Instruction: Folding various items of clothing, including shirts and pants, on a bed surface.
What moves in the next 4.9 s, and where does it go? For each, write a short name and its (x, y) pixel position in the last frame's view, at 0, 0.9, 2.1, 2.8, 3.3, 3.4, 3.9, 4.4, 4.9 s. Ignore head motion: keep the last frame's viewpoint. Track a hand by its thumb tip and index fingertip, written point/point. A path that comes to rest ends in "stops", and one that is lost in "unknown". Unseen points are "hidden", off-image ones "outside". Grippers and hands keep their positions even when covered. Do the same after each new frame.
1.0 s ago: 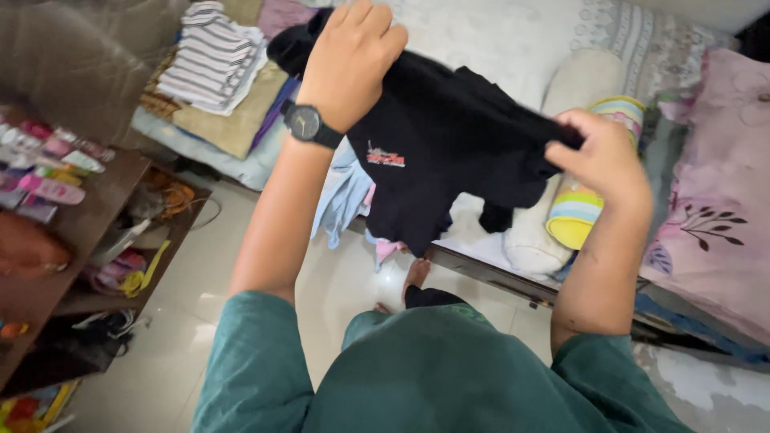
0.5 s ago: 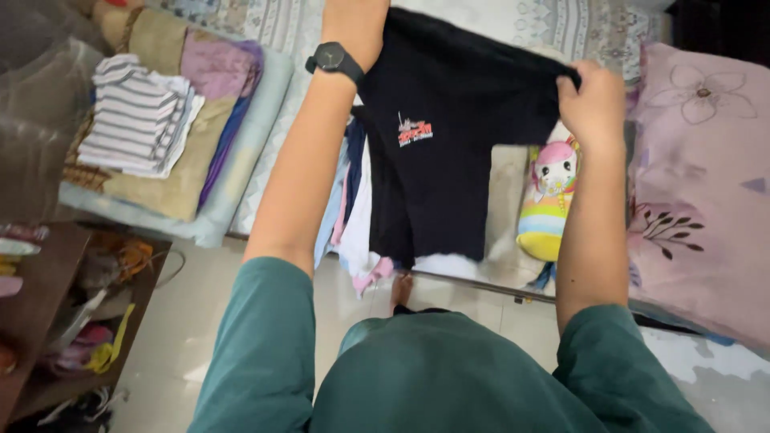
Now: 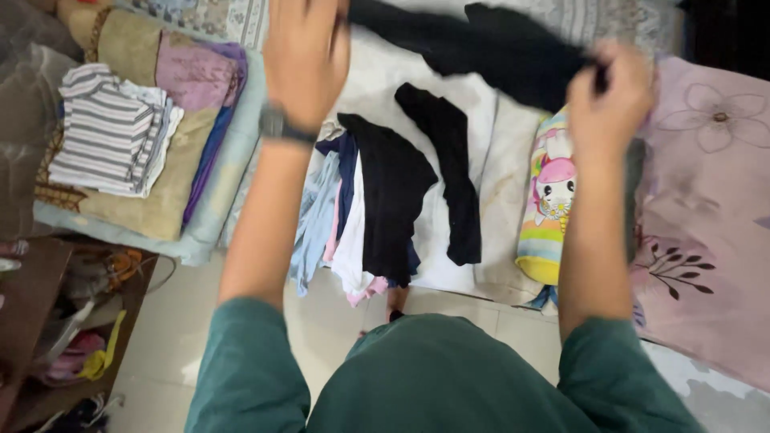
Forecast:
black T-shirt with red print: (484, 48) (381, 209) (386, 210) (380, 222) (377, 227) (377, 226) (378, 226) (378, 227) (375, 217)
right hand: (591, 78)/(593, 61) (444, 262)/(447, 256) (446, 232)/(453, 222) (431, 277)/(430, 276) (435, 283)/(433, 288) (437, 284)/(435, 292) (440, 286)/(450, 299) (437, 284)/(442, 278) (429, 264)/(426, 261)

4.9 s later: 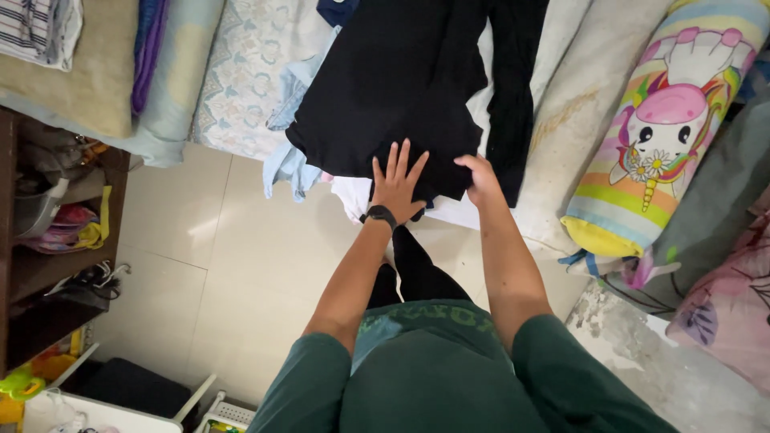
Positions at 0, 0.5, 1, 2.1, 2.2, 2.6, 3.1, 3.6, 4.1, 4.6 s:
black T-shirt with red print: (395, 88) (384, 78) (373, 73) (374, 68) (376, 66) (373, 69) (365, 79) (345, 114) (330, 171) (339, 176)
left hand: (425, 200)/(425, 150) (418, 192)/(401, 146) (353, 147)/(352, 138) (354, 167)/(352, 169) (350, 161)/(353, 167) (333, 169)/(335, 177) (333, 176)/(330, 184) (326, 209)/(313, 183) (316, 276)/(299, 248) (328, 280)/(317, 259)
right hand: (458, 158)/(453, 151) (429, 134)/(429, 122) (397, 112)/(404, 81) (373, 78)/(386, 73) (375, 78)/(388, 72) (376, 86)/(389, 75) (383, 161)/(351, 120) (386, 185)/(337, 147) (363, 213)/(339, 177) (369, 227)/(339, 199)

